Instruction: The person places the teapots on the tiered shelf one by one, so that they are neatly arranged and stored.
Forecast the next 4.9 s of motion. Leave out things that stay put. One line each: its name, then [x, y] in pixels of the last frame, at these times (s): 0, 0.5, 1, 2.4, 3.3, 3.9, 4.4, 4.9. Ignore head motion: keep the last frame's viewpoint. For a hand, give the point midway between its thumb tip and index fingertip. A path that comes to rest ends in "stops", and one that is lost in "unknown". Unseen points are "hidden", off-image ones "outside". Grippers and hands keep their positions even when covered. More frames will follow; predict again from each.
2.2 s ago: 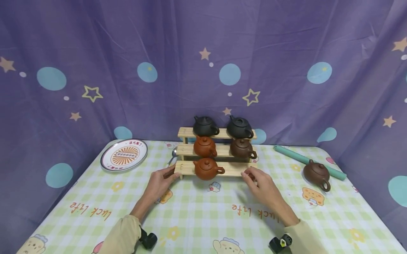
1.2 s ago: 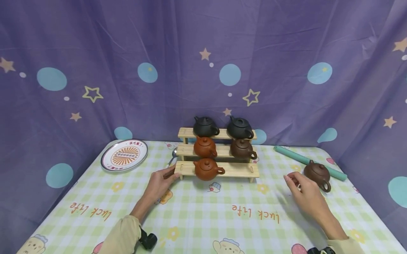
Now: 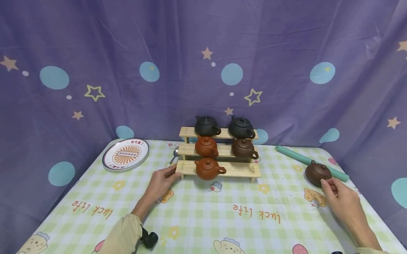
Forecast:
dark brown clay teapot: [319, 174] [319, 174] [319, 174] [319, 174] [319, 175] [308, 174] [295, 172] [283, 173]
right hand: [319, 183] [330, 185] [331, 186] [324, 188] [327, 189] [317, 187] [303, 185] [292, 185]

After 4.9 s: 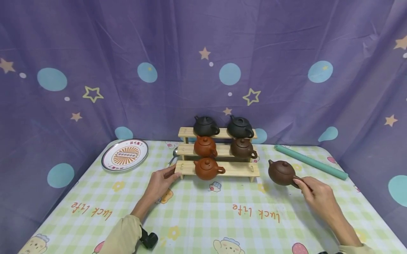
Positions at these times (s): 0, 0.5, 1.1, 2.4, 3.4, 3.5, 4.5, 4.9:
dark brown clay teapot: [282, 172] [271, 175] [256, 174] [245, 170] stops
right hand: [291, 184] [280, 185] [265, 183] [254, 177] stops

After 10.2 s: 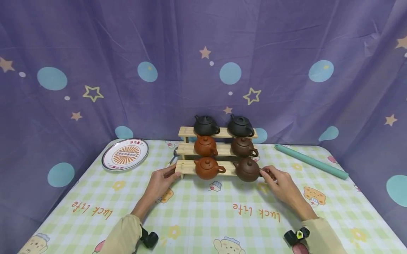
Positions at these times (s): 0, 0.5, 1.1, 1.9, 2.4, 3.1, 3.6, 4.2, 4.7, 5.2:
dark brown clay teapot: [248, 170] [246, 169] [245, 164] [244, 163] [244, 163] [243, 163] [241, 164] [244, 164] [249, 162] [250, 163]

